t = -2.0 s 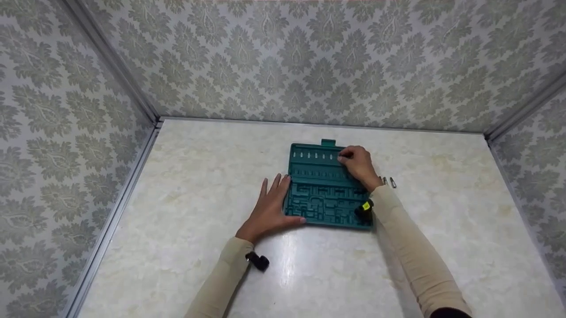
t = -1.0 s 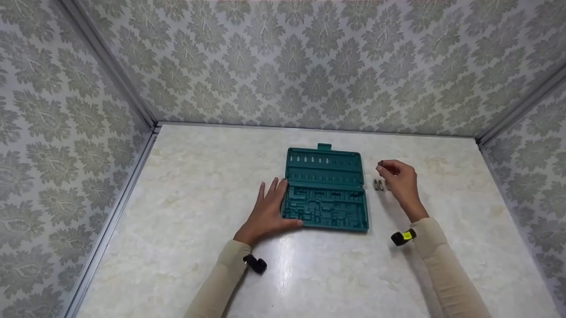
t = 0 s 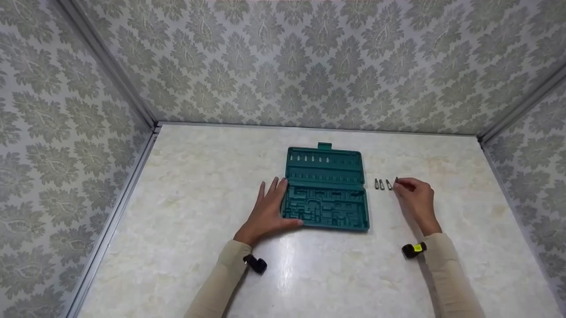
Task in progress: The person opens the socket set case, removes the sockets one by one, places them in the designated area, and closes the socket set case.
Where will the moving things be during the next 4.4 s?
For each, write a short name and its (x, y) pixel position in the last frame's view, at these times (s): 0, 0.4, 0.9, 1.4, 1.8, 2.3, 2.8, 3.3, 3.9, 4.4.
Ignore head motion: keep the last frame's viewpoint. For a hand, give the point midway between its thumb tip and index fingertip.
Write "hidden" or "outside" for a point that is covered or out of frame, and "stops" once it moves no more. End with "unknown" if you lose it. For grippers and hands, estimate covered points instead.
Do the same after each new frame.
right hand: (389, 180) (388, 181) (386, 181) (386, 180) (379, 171) (349, 162) (326, 159) stops

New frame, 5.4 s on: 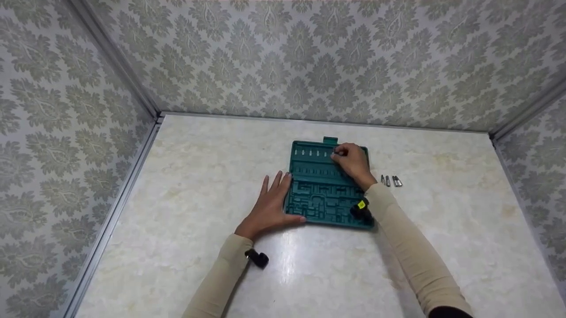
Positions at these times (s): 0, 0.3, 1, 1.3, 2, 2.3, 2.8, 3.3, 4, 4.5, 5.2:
small silver bit socket: (333, 155) (340, 146) (388, 161) (407, 172) (405, 179) (404, 180) (401, 181) stops
right hand: (328, 153) (335, 146) (381, 160) (398, 171) (399, 178) (398, 178) (396, 178) (394, 179) (398, 173) (361, 164) (326, 153)

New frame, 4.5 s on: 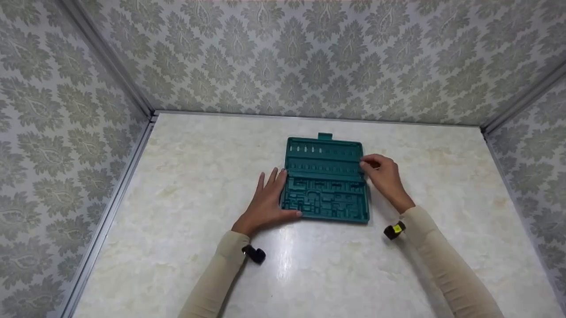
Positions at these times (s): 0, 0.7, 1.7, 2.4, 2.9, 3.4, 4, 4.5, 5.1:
small silver bit socket: (320, 150) (320, 150) (321, 150) (336, 144) (370, 156) (395, 170) (400, 177) stops
right hand: (355, 159) (321, 149) (316, 146) (330, 143) (363, 154) (388, 167) (393, 175) stops

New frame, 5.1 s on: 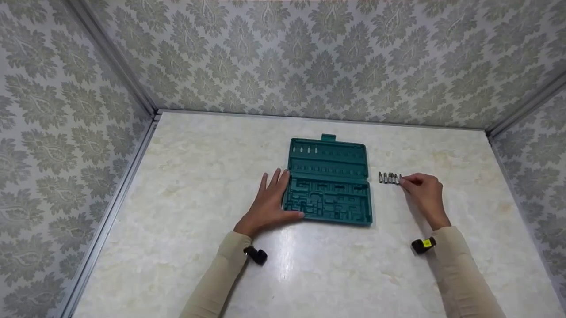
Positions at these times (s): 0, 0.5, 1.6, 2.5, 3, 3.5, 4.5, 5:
small silver bit socket: (316, 151) (316, 151) (316, 151) (316, 151) (316, 150) (317, 150) (368, 158) (391, 167)
right hand: (395, 178) (398, 171) (339, 154) (310, 149) (310, 149) (311, 147) (360, 156) (383, 164)

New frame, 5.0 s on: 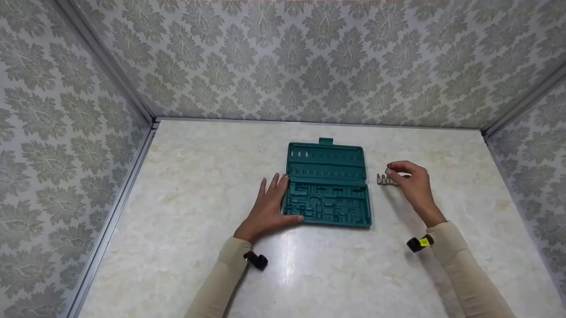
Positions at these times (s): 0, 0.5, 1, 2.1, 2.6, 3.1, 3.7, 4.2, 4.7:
small silver bit socket: (388, 169) (402, 176) (408, 182) (402, 181) stops
right hand: (380, 166) (395, 174) (401, 181) (396, 180) (397, 173) (370, 164) (327, 158) (307, 153) (301, 152)

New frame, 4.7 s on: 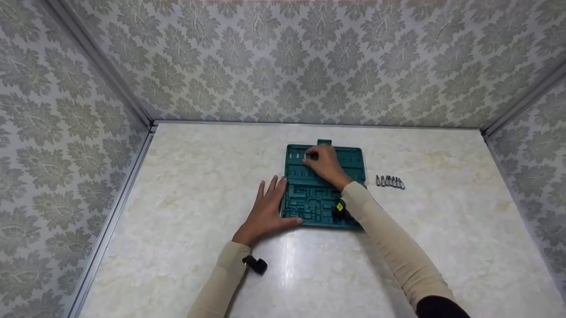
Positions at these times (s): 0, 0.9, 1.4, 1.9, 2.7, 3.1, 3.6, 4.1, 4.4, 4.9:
small silver bit socket: (305, 156) (305, 156) (305, 155) (315, 148) (365, 162) (389, 170) (406, 179) stops
right hand: (299, 154) (301, 151) (300, 152) (309, 148) (359, 160) (382, 168) (398, 177) stops

